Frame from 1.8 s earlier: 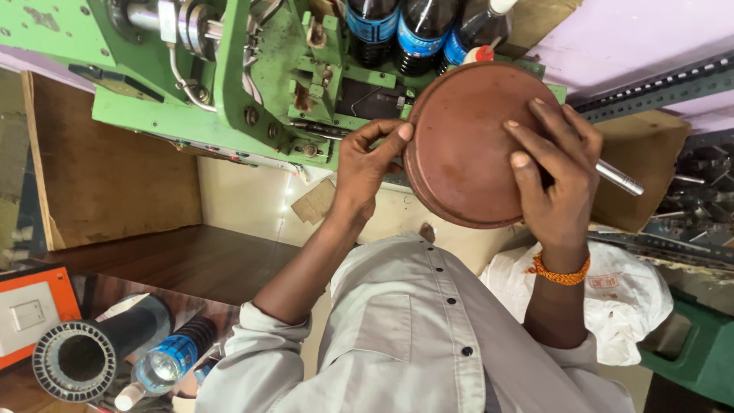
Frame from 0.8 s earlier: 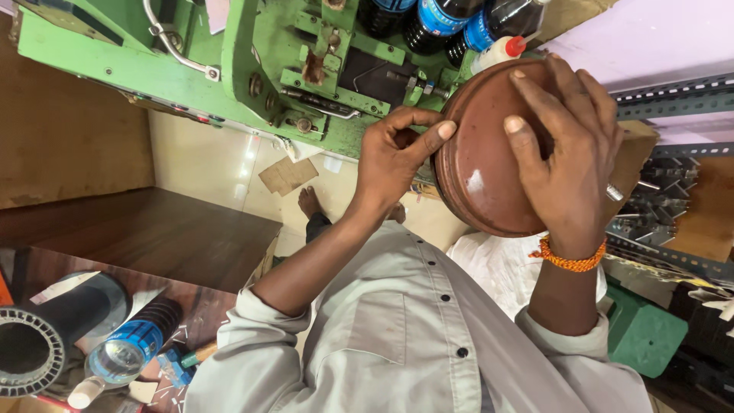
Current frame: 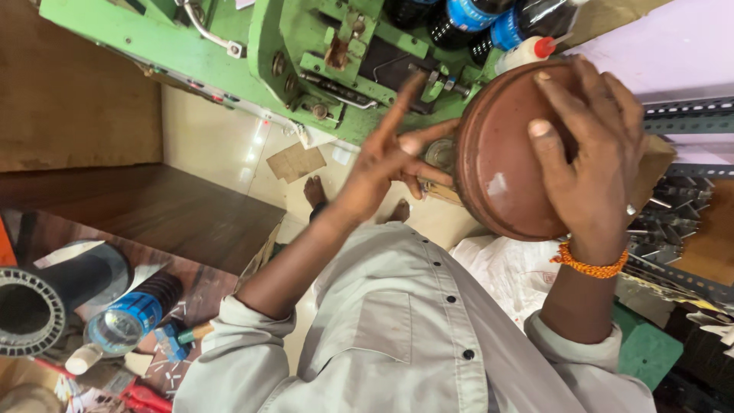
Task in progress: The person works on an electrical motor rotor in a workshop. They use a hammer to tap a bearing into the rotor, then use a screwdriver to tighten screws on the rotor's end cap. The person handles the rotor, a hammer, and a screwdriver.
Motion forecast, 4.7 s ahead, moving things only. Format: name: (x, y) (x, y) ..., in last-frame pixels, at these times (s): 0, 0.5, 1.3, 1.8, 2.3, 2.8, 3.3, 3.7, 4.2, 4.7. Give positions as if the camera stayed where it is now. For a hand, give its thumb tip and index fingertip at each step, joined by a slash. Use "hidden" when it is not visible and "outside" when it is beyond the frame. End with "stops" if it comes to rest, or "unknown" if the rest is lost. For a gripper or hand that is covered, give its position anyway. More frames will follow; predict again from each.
round reddish-brown fan motor: (539, 149) (539, 149) (544, 152) (540, 149) (538, 144) (608, 169) (553, 306) outside outside outside
left hand: (412, 142)/(410, 84) (512, 185)/(462, 94) (504, 178)/(461, 99) (503, 184)/(460, 97) (501, 170)/(453, 101) (549, 237)/(526, 148) (534, 334)/(581, 348) outside outside outside
right hand: (534, 126)/(546, 83) (539, 117)/(547, 81) outside outside/(693, 150) (679, 100)/(664, 93) (731, 165)/(705, 115) (599, 311)/(579, 259) (387, 407)/(347, 371) outside outside

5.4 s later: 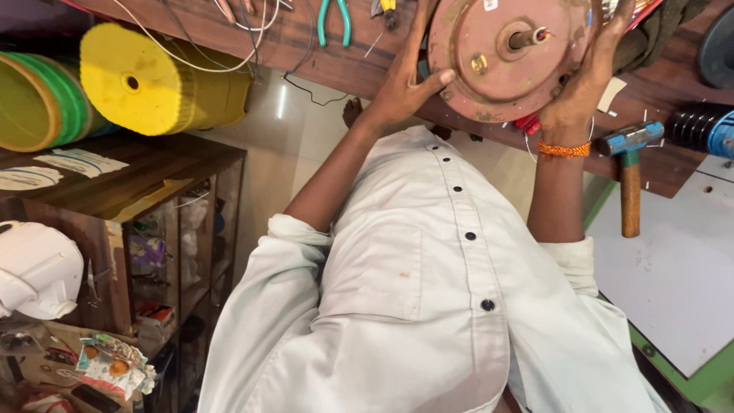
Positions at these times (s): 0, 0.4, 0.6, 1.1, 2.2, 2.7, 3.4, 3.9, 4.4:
round reddish-brown fan motor: (512, 44) (514, 47) (506, 47) (516, 40) (487, 40) (502, 42) (523, 29) (531, 15) (535, 19)
green-handled screwdriver: hidden hidden hidden hidden hidden hidden (686, 81) (499, 94) (485, 65)
left hand: (455, 74)/outside (449, 68)/(425, 14) (419, 64)/(397, 5) (527, 55)/(549, 19) (416, 66)/(393, 12) (424, 78)/(413, 14) (473, 113)/(433, 9) (495, 103)/(454, 1) (492, 93)/(457, 4)
right hand: (614, 28)/outside (564, 70)/(632, 30) (581, 69)/(612, 37) (576, 115)/(570, 107) (590, 101)/(585, 93) outside (664, 89)/(729, 56) (486, 90)/(503, 91) (466, 69)/(479, 54)

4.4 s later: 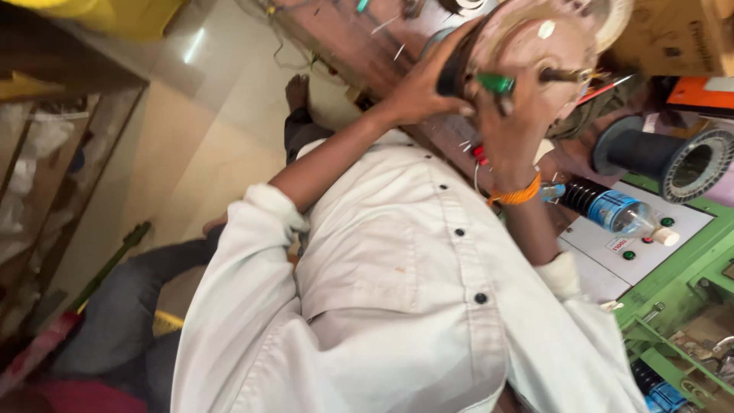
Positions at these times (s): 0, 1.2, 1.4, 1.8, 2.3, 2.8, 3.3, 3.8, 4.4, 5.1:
round reddish-brown fan motor: (530, 63) (483, 91) (456, 72) (417, 52) (414, 44) (425, 44) (428, 38) (431, 38) (440, 22) (442, 22)
green-handled screwdriver: (493, 83) (537, 164) (506, 176) (471, 175) (483, 171) (468, 176) (503, 167) (509, 143) (487, 158) (459, 152)
left hand: (474, 113)/(471, 20) (489, 114)/(547, 38) (505, 109)/(574, 59) (504, 88)/outside (488, 98)/(552, 26) (513, 67)/outside (522, 69)/outside (520, 67)/outside (527, 42)/outside (534, 38)/outside
right hand: (473, 80)/(493, 70) (537, 163)/(544, 150) (503, 166)/(503, 170) (484, 180)/(482, 159) (479, 171)/(489, 154) (469, 176)/(473, 159) (500, 167)/(512, 154) (510, 150)/(507, 139) (486, 163)/(491, 141) (467, 151)/(455, 143)

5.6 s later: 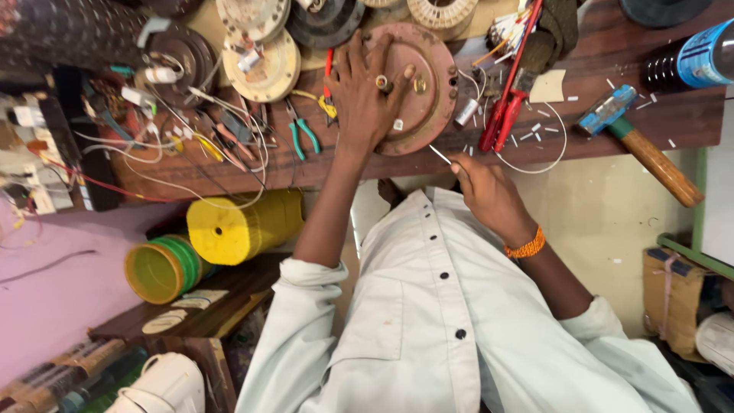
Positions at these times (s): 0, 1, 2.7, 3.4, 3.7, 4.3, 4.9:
green-handled screwdriver: (452, 164) (508, 173) hidden hidden hidden (697, 153) (523, 142)
right hand: (456, 169)/(453, 160) (515, 180)/(497, 172) outside (637, 63)/(661, 27) (517, 102)/(524, 70) outside/(731, 123) (521, 148)/(523, 129)

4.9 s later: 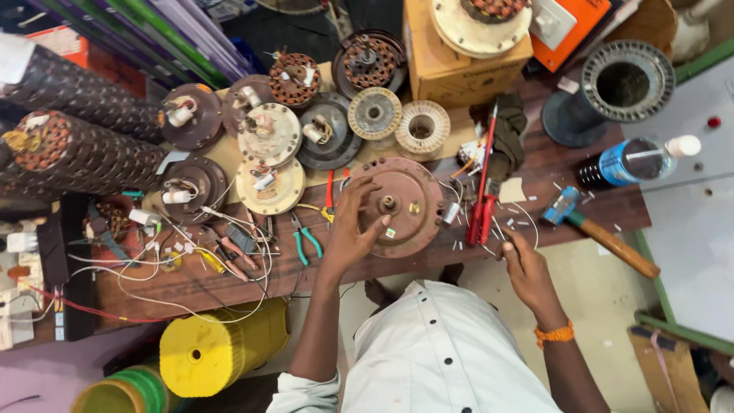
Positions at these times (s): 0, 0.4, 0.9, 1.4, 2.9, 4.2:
green-handled screwdriver: (505, 239) (523, 234) (510, 196) (473, 204) (472, 203) (479, 213)
left hand: (387, 220)/(376, 187) (393, 211)/(393, 194) (391, 209)/(392, 191) (402, 202)/(396, 188) (400, 197)/(401, 182) (400, 188)/(396, 185)
right hand: (505, 244)/(502, 227) (512, 225)/(522, 213) (509, 195)/(500, 185) (465, 196)/(460, 189) (478, 186)/(467, 186) (485, 190)/(471, 204)

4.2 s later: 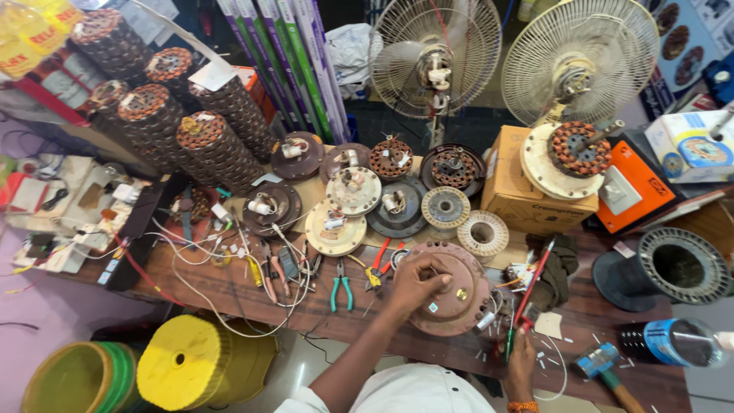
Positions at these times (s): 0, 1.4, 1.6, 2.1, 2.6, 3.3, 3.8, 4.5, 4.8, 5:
green-handled screwdriver: (510, 337) (488, 331) (488, 328) (500, 327) (505, 351) (502, 361) (496, 356) (483, 347) (498, 340) (527, 331)
left hand: (449, 279)/(445, 276) (449, 274)/(462, 282) (451, 276)/(462, 277) (444, 270)/(456, 273) (443, 274)/(451, 279) (441, 278)/(450, 274) (443, 281)/(449, 285) (441, 274)/(445, 278) (418, 261)/(432, 268) (430, 280)/(435, 267)
right hand: (522, 318)/(504, 326) (500, 310)/(478, 320) (499, 307)/(479, 313) (513, 309)/(494, 314) (519, 336)/(499, 338) (512, 345)/(495, 342) (507, 341)/(490, 341) (476, 342)/(475, 327) (506, 344)/(502, 322) (533, 343)/(536, 311)

